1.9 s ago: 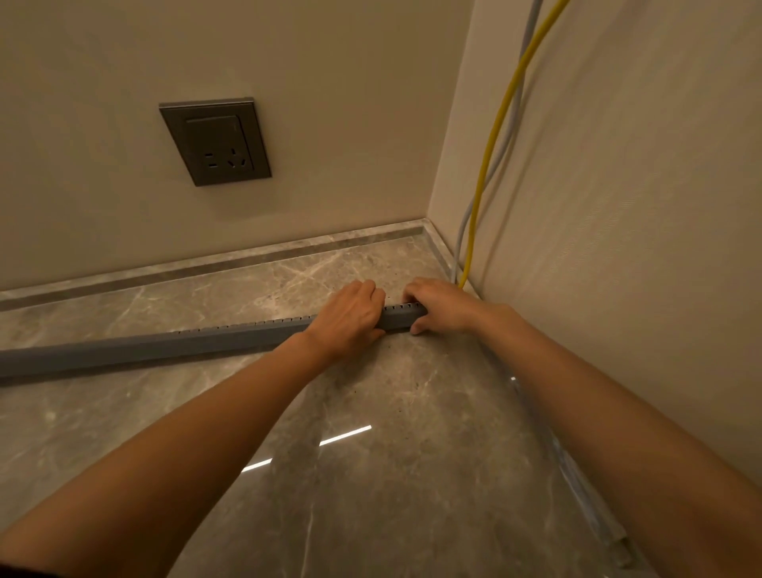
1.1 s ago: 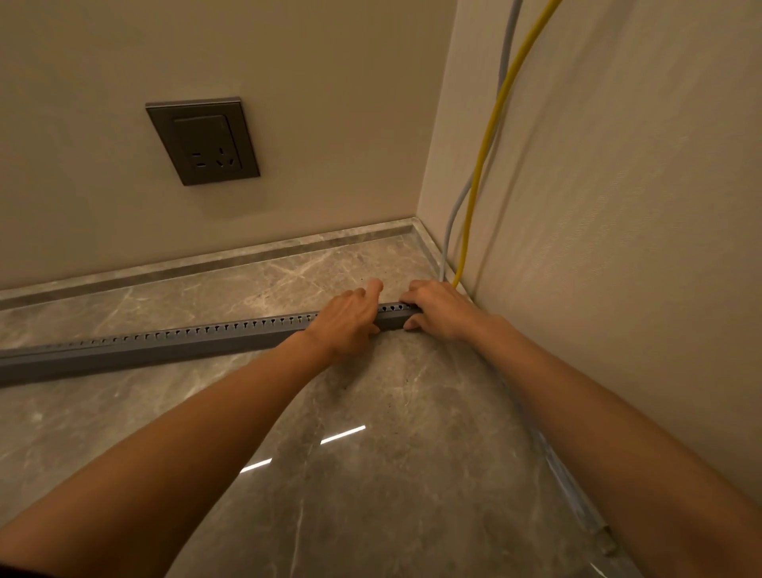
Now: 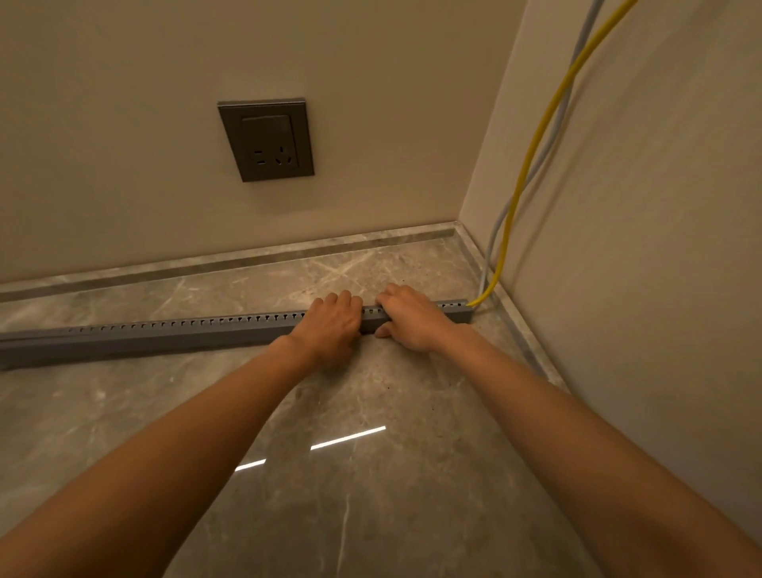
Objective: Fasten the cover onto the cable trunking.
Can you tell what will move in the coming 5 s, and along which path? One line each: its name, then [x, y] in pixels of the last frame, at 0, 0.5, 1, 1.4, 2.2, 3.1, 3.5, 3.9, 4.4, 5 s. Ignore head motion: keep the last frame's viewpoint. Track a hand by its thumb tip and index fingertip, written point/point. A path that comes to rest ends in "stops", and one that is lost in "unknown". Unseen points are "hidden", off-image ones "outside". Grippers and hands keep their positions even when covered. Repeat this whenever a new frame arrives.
gray slotted cable trunking with cover: [226, 333] [220, 332] [209, 336] [155, 338] [141, 341] [91, 343] [48, 347] [51, 349] [115, 349] [59, 352]
left hand: [359, 322]/[356, 303] [352, 323]/[344, 304] [336, 326]/[330, 308] [275, 337]/[267, 317] [250, 336]/[244, 318] [203, 345]/[200, 320] [153, 349]/[147, 326] [148, 352]/[145, 333] [104, 351]/[106, 336] [36, 360]/[43, 341]
right hand: [374, 327]/[379, 306] [383, 325]/[386, 306] [352, 328]/[362, 319] [310, 334]/[319, 312] [266, 339]/[276, 325] [237, 337]/[248, 318] [171, 343]/[186, 319] [169, 352]/[183, 333] [133, 353]/[149, 340] [61, 362]/[83, 338]

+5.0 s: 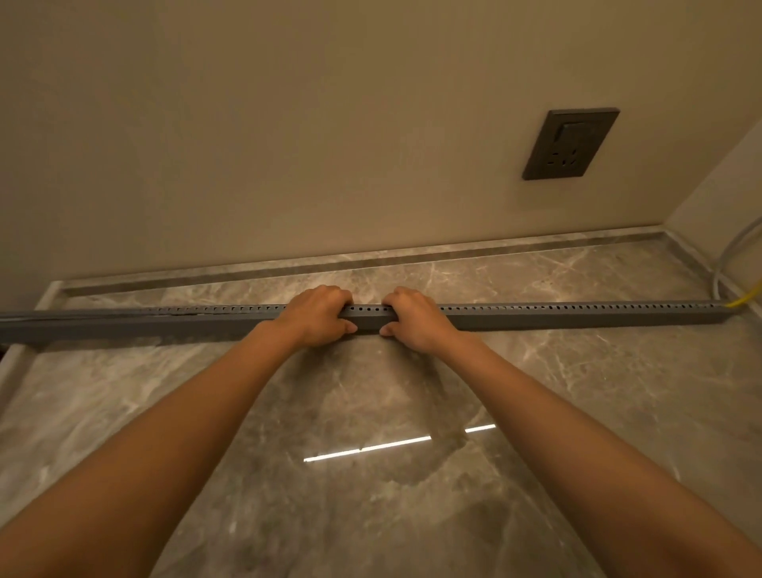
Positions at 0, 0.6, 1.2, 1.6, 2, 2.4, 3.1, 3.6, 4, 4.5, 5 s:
gray slotted cable trunking with cover: [369, 318] [362, 321] [341, 320] [300, 322] [285, 323] [341, 321] [319, 323] [284, 324] [281, 325] [245, 326] [234, 325]
left hand: [357, 323]/[350, 308] [353, 326]/[343, 310] [329, 322]/[322, 311] [282, 327]/[277, 309] [265, 324]/[259, 309] [229, 328]/[223, 313] [220, 330]/[216, 316] [166, 329]/[163, 315] [172, 330]/[169, 317] [100, 336]/[99, 321] [96, 334]/[98, 323]
right hand: [378, 326]/[382, 308] [367, 329]/[373, 311] [353, 321]/[352, 312] [300, 331]/[310, 314] [285, 335]/[296, 321] [260, 335]/[275, 319] [234, 334]/[243, 321] [175, 337]/[188, 319] [181, 338]/[194, 323] [110, 337]/[127, 323] [111, 337]/[126, 327]

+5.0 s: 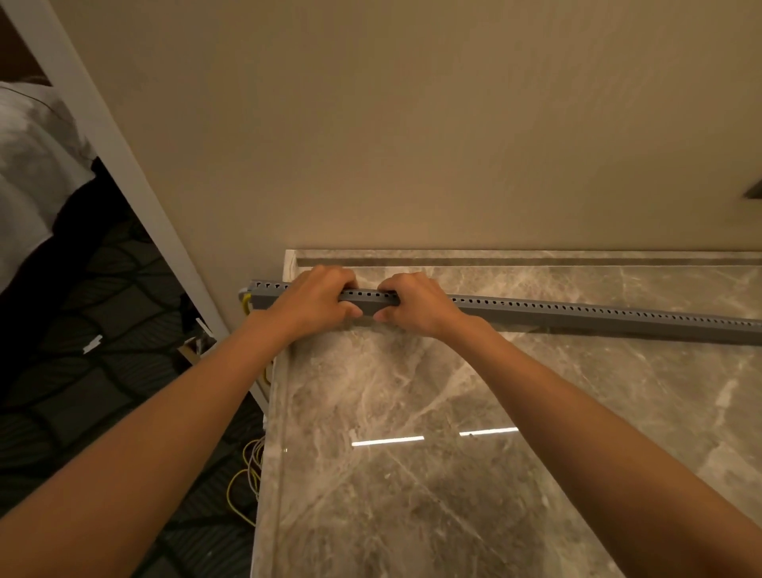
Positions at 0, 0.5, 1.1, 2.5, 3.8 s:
gray slotted cable trunking with cover: [512, 313] [486, 312] [509, 314] [644, 317] [604, 267]
left hand: [362, 307]/[355, 296] [290, 303]/[287, 289] [335, 302]/[333, 280] [640, 316]/[630, 301] [570, 300]/[585, 286]
right hand: [374, 311]/[378, 303] [312, 307]/[320, 291] [358, 311]/[355, 288] [690, 330]/[696, 313] [657, 276]/[658, 264]

